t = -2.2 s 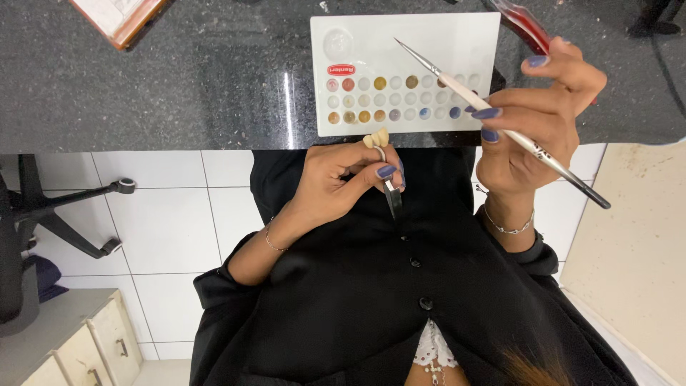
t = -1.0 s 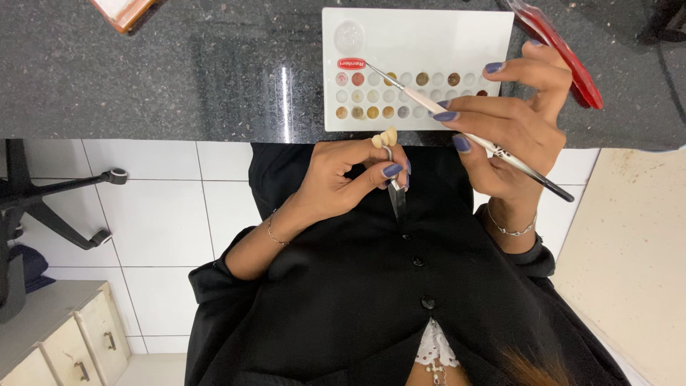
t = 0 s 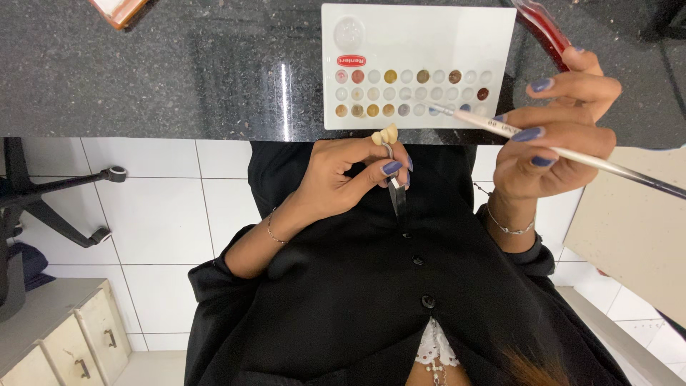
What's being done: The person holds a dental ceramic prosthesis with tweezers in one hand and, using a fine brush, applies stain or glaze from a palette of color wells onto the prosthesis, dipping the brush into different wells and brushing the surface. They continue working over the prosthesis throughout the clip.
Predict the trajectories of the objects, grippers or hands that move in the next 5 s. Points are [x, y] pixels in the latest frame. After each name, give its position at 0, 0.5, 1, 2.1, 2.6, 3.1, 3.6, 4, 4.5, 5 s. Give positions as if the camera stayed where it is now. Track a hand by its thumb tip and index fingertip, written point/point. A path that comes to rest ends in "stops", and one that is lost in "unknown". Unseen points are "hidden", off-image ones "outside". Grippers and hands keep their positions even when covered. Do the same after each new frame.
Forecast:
fine brush with white handle: [555, 150] [546, 151] [545, 147] [544, 147] [542, 144] [542, 140] [542, 141] [542, 142] [541, 138] [575, 119]
right hand: [543, 163]/[537, 135] [544, 171]/[530, 144] [546, 164]/[529, 138] [547, 164]/[527, 136] [543, 158]/[525, 134] [545, 154]/[531, 130] [543, 156]/[529, 135] [544, 156]/[527, 132] [545, 154]/[528, 131] [587, 146]/[600, 125]

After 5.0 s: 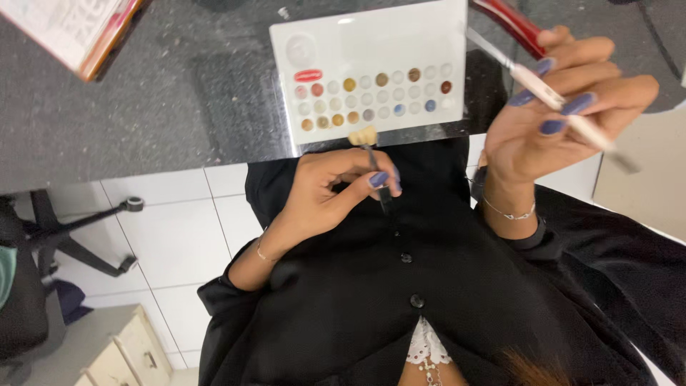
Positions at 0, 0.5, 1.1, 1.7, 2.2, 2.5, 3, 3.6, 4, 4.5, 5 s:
fine brush with white handle: [550, 96] [489, 96] [534, 122] [533, 120] [534, 115] [533, 114] [530, 115] [601, 75] [584, 112] [548, 108] [629, 87]
left hand: [382, 176]/[393, 173] [380, 170]/[389, 169] [388, 164]/[396, 159] [388, 165]/[396, 159] [389, 164]/[397, 159] [387, 165]/[396, 160] [388, 165]/[396, 159] [386, 165]/[396, 160] stops
right hand: [564, 123]/[577, 99] [475, 117]/[475, 98] [494, 138]/[473, 125] [496, 131]/[476, 119] [496, 129]/[473, 117] [494, 127]/[473, 115] [495, 128]/[473, 116] [583, 109]/[609, 78] [561, 110]/[561, 91] [525, 104]/[532, 90] [589, 113]/[638, 80]

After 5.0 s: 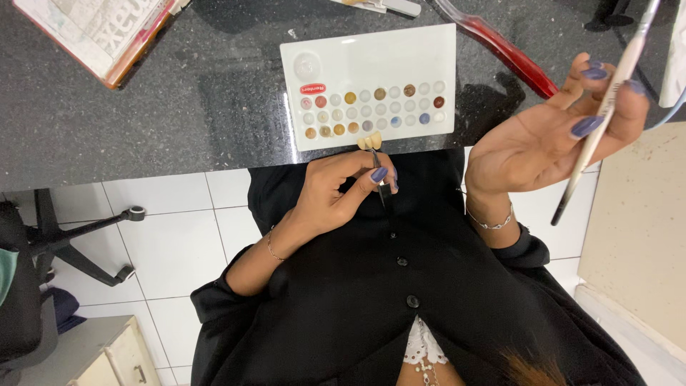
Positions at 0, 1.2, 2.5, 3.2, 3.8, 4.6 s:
fine brush with white handle: [607, 105] [525, 102] [525, 135] [464, 152] [512, 140] [556, 129]
ceramic dental prosthesis: [369, 142] [368, 143] [367, 138] [368, 154] stops
tooth shade guide tabs in grey holder: [382, 4] [382, 4] [450, 123] [397, 146] [443, 125] [475, 105]
left hand: [382, 170]/[391, 173] [379, 169]/[385, 181] [383, 165]/[392, 169] [388, 180]/[388, 170] stops
right hand: [572, 129]/[614, 99] [497, 85]/[503, 79] [458, 147]/[512, 142] [412, 162]/[452, 163] [453, 143]/[484, 156] [521, 141]/[541, 139]

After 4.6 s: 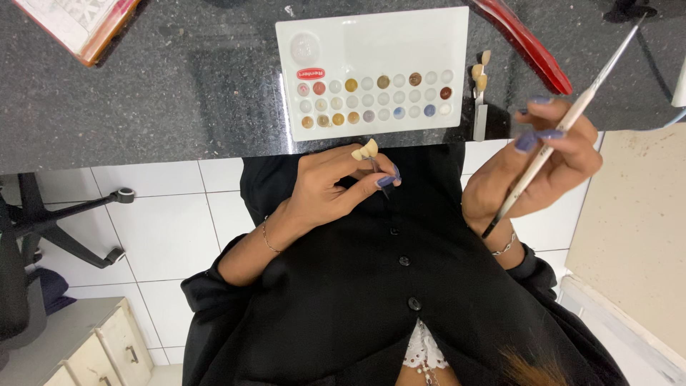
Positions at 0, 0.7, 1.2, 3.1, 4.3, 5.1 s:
fine brush with white handle: [564, 127] [634, 230] [667, 21] hidden [630, 98] [543, 70]
right hand: [527, 137]/[547, 136] [640, 197]/[672, 157] [663, 76]/[644, 40] unknown

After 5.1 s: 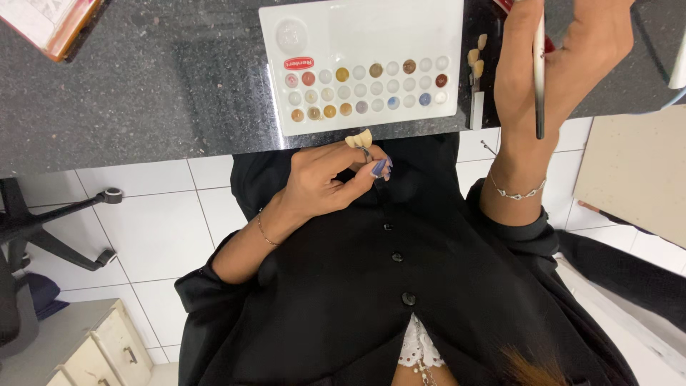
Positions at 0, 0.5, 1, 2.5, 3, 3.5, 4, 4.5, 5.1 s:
fine brush with white handle: [539, 54] [519, 39] [526, 36] [638, 13] [647, 22] [633, 16] [605, 11] [604, 8] [624, 30]
ceramic dental prosthesis: [359, 139] [357, 139] [350, 137] [342, 140] stops
left hand: [379, 163]/[375, 165] [377, 163]/[375, 165] [373, 161]/[368, 167] [368, 163]/[356, 168] stops
right hand: outside outside outside [573, 14]/outside [578, 18]/outside [563, 20]/outside [558, 14]/[541, 3] [553, 4]/outside [566, 5]/outside

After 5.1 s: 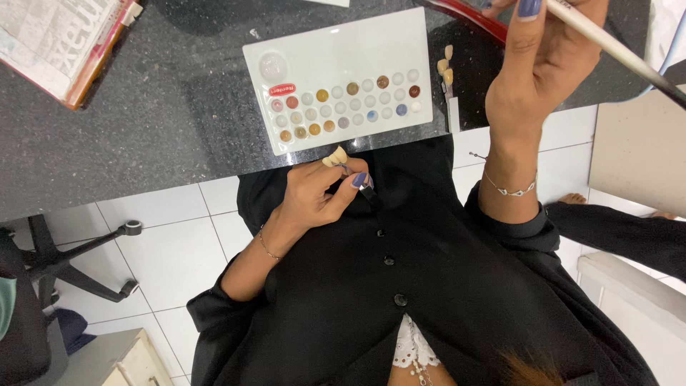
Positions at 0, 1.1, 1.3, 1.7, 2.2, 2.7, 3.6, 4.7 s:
fine brush with white handle: [584, 27] [566, 34] [564, 31] [552, 33] [553, 27] [557, 27] [558, 33] [562, 39]
metal tweezers: [359, 182] [357, 177] [356, 177] [353, 178] [348, 175] [347, 172] [350, 176] [350, 178]
ceramic dental prosthesis: [336, 158] [329, 152] [325, 151] [324, 155] [319, 153] [323, 148] [326, 151] [326, 155]
left hand: [361, 175]/[352, 184] [357, 168]/[345, 182] [355, 167]/[340, 186] [353, 168]/[348, 185] [347, 165]/[340, 182] [350, 163]/[340, 179] [352, 165]/[344, 176] [350, 167]/[337, 183]
right hand: [526, 10]/outside outside outside outside [513, 2]/outside outside stops

